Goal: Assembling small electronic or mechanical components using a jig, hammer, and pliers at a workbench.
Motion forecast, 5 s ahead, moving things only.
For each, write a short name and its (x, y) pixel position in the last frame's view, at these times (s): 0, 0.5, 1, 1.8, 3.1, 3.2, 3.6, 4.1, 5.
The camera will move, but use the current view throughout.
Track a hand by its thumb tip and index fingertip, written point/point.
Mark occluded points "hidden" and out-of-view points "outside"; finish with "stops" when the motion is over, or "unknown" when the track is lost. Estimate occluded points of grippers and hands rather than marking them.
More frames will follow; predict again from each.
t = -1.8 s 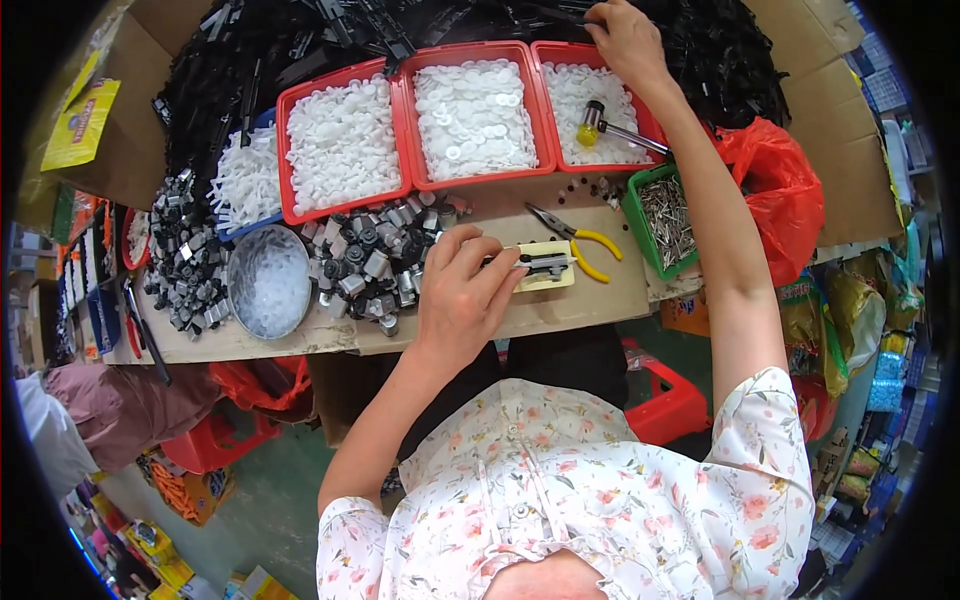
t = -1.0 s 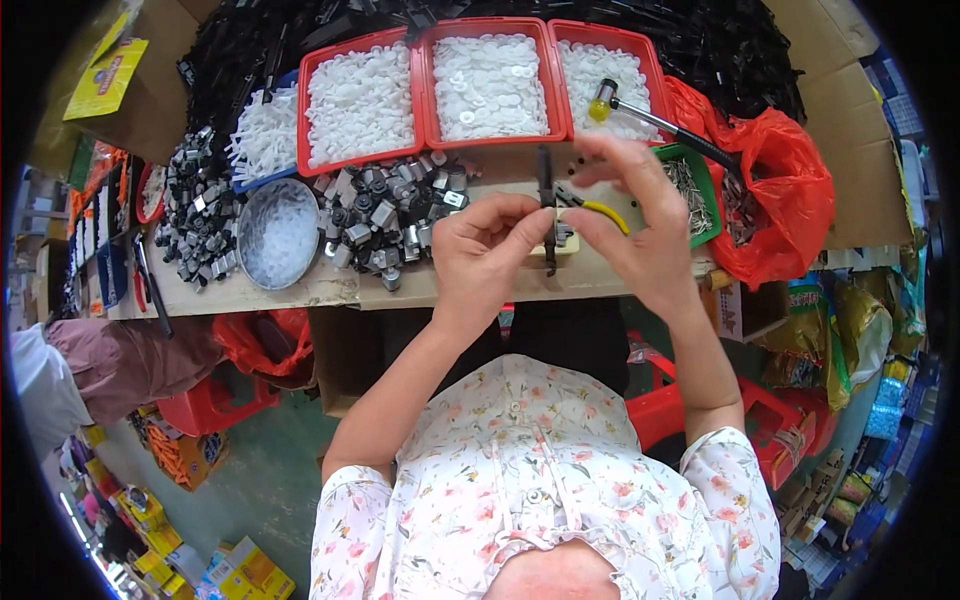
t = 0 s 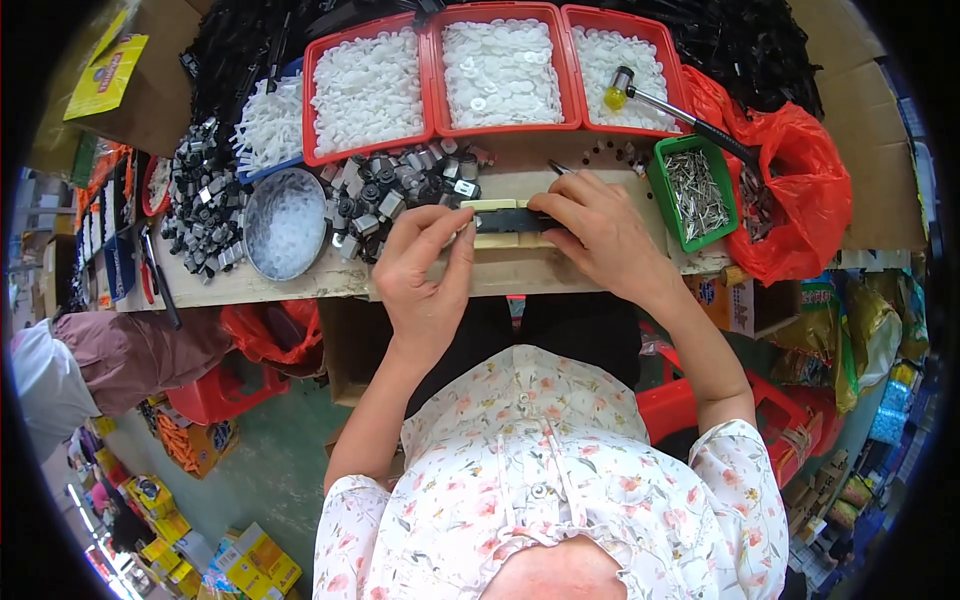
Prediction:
yellow-faced mallet with black handle: (678, 114) (678, 114) (678, 114) (637, 222) (532, 231) (533, 224) (559, 203) (589, 240) (678, 135)
black plastic housing cover: (518, 220) (543, 218) (542, 220) (547, 218) (515, 216) (514, 219) (522, 215) (520, 216) (543, 217)
left hand: (469, 232)/(466, 210) (511, 240)/(517, 220) (509, 240)/(515, 218) (512, 244)/(520, 212) (551, 271)/(546, 233) (552, 274)/(545, 234) (548, 276)/(544, 240) (508, 257)/(509, 229) (529, 241)/(530, 219)
right hand: (553, 238)/(539, 207) (548, 234)/(543, 203) (614, 144)/(617, 122) (646, 240)/(640, 212) (563, 222)/(542, 189) (570, 234)/(552, 208) (563, 226)/(540, 185) (601, 251)/(594, 222) (670, 134)/(671, 114)

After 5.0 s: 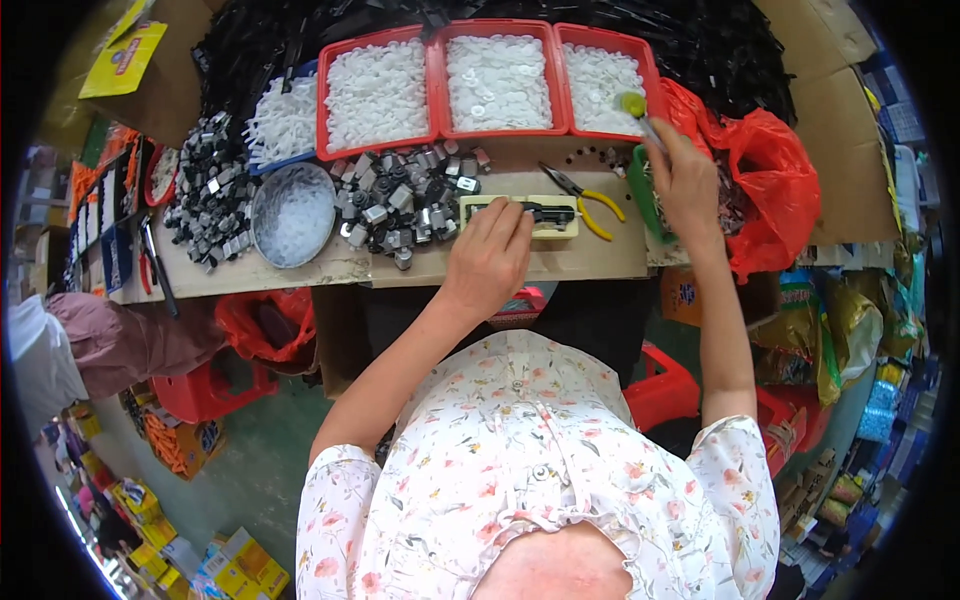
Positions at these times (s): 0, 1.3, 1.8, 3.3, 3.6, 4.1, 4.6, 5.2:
yellow-handled pliers: (582, 196) (598, 202) (613, 215) (607, 200) (569, 231) (551, 230) (572, 182) (567, 174)
black plastic housing cover: (535, 213) (472, 196) (507, 243) (514, 218) (522, 226) (513, 222) hidden hidden
black housing base with gears: (540, 220) (472, 196) (507, 243) (514, 218) (522, 226) (513, 222) hidden hidden
left hand: (522, 235)/(524, 215) (503, 185)/(488, 180) (528, 222)/(515, 219) (484, 147)/(520, 168) (480, 150)/(507, 172) (456, 146)/(494, 162) (363, 338)/(359, 343) (370, 26)/(363, 9)
right hand: (651, 141)/(653, 123) (607, 232)/(613, 218) (622, 236)/(631, 226) (605, 233)/(594, 227) (543, 278)/(560, 254) (526, 275)/(549, 250) (562, 212)/(583, 198) (582, 193)/(589, 178)

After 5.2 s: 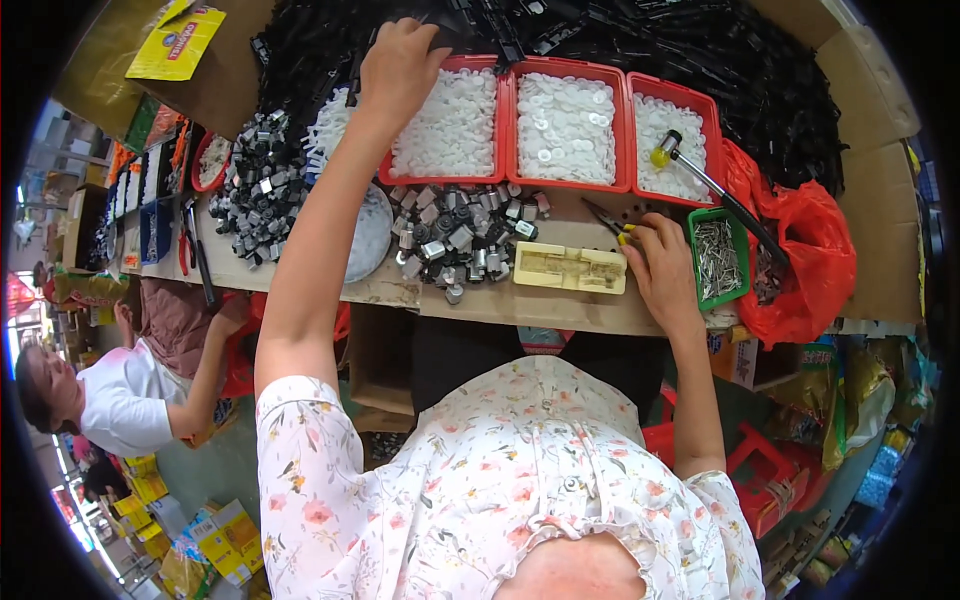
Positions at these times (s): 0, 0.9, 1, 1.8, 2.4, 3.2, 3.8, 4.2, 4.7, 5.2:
black plastic housing half: hidden (558, 247) (557, 250) (558, 268) (571, 269) stops
small silver motor: hidden hidden hidden hidden (576, 226) (547, 260) (537, 260) stops
left hand: (438, 49)/(432, 30) (516, 231)/(506, 193) (513, 239)/(496, 198) (514, 281)/(527, 256) (527, 247)/(543, 205) (514, 274)/(534, 247) (512, 295)/(527, 262) (522, 282)/(532, 250) (478, 124)/(476, 108) (509, 164)/(507, 150)
right hand: (630, 246)/(638, 232) (602, 264)/(597, 242) (605, 269)/(599, 248) (581, 269)/(568, 245) (580, 243)/(578, 213) (548, 272)/(557, 249) (544, 271)/(549, 248) (652, 253)/(660, 234) (714, 253)/(718, 247) (686, 241)/(689, 235)

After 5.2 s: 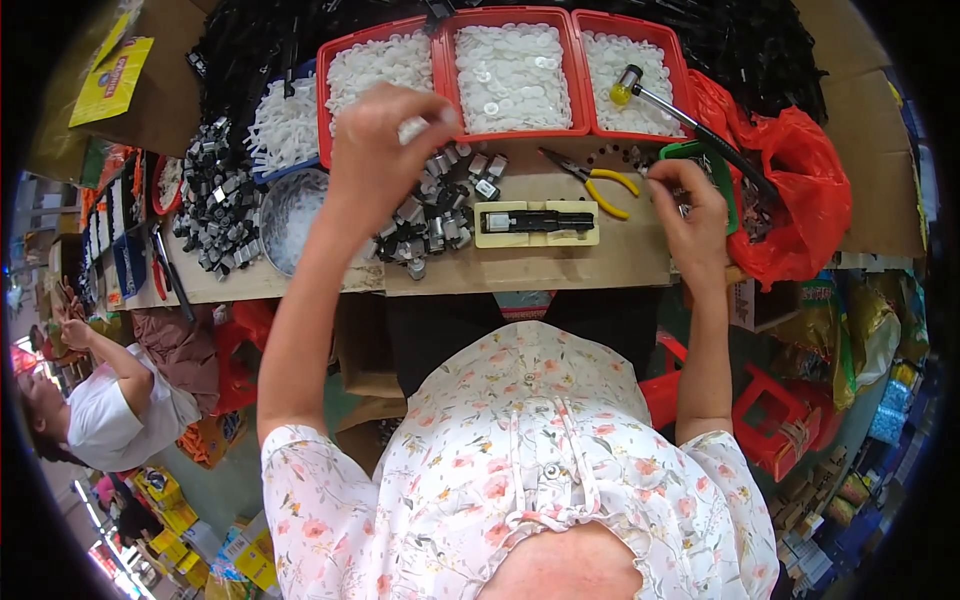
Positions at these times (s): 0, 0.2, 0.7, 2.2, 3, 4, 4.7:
small white plastic gear: (449, 117) (503, 204) (522, 236) (515, 225) stops
thin metal pin: (645, 175) (540, 207) (530, 236) hidden hidden hidden hidden
left hand: (448, 123)/(443, 108) (491, 211)/(493, 192) (508, 244)/(508, 233) (510, 258)/(503, 240) (525, 255)/(522, 227) (509, 249)/(517, 226) (518, 251)/(520, 227)
right hand: (661, 179)/(663, 172) (562, 209)/(560, 196) (551, 240)/(541, 228) (534, 222)/(531, 211) (538, 217)/(536, 205) (535, 219)/(534, 208) (549, 218)/(549, 208)

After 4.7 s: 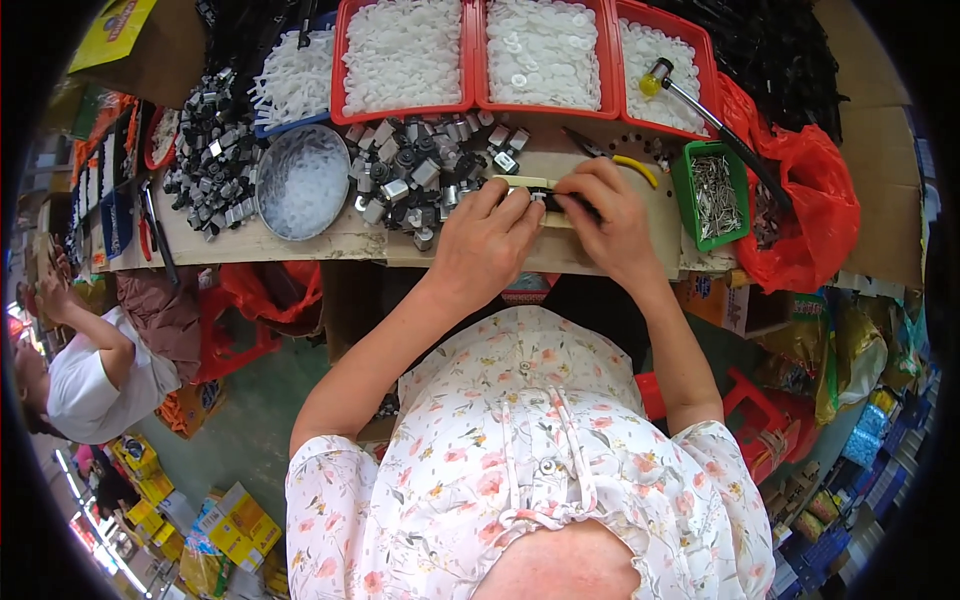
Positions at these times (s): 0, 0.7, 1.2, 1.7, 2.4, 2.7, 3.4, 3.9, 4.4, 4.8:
small white plastic gear: hidden hidden (561, 112) (574, 164) (568, 186) (552, 194) (543, 201) stops
thin metal pin: hidden hidden (637, 158) (578, 163) (569, 186) hidden hidden hidden hidden hidden
left hand: (530, 231)/(536, 206) (508, 78)/(502, 80) (554, 113)/(549, 106) (570, 159)/(573, 152) (557, 205)/(559, 184) (540, 214)/(541, 183) (526, 238)/(541, 213) (534, 233)/(543, 213) (611, 140)/(614, 125) (642, 104)/(638, 101)
right hand: (566, 200)/(568, 190) (718, 189)/(721, 186) (653, 164)/(653, 155) (588, 169)/(592, 162) (576, 198)/(579, 187) (561, 205)/(565, 195) (560, 208)/(560, 195) (564, 208)/(562, 195) (714, 196)/(717, 188) (707, 190)/(711, 184)

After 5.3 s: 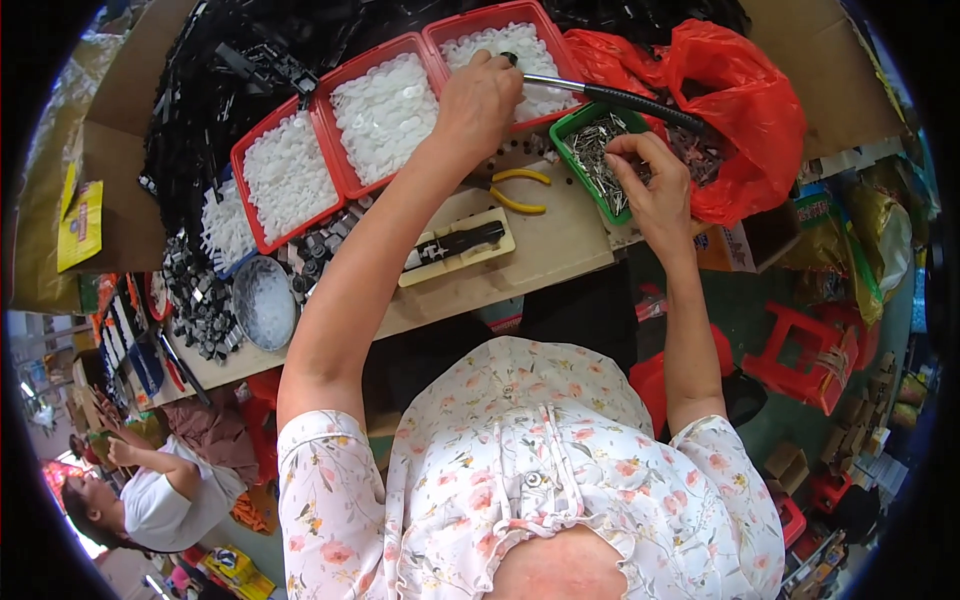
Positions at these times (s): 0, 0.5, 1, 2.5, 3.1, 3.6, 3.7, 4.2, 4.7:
small white plastic gear: hidden hidden (528, 152) (466, 254) (461, 243) (460, 239) (457, 246) hidden hidden
thin metal pin: (606, 153) (583, 147) (535, 152) (470, 257) hidden hidden hidden hidden hidden
left hand: (512, 95)/(512, 90) (512, 100)/(510, 93) (508, 140)/(522, 145) (475, 272)/(465, 244) (461, 289)/(452, 267) (464, 274)/(461, 253) (461, 278)/(459, 257) (458, 266)/(457, 249) (462, 284)/(451, 257)
right hand: (614, 156)/(616, 146) (592, 151)/(593, 141) (537, 163)/(538, 138) (484, 261)/(480, 251) (479, 243)/(471, 235) (478, 240)/(471, 227) (480, 245)/(460, 230) (510, 238)/(485, 223) (703, 145)/(692, 117)

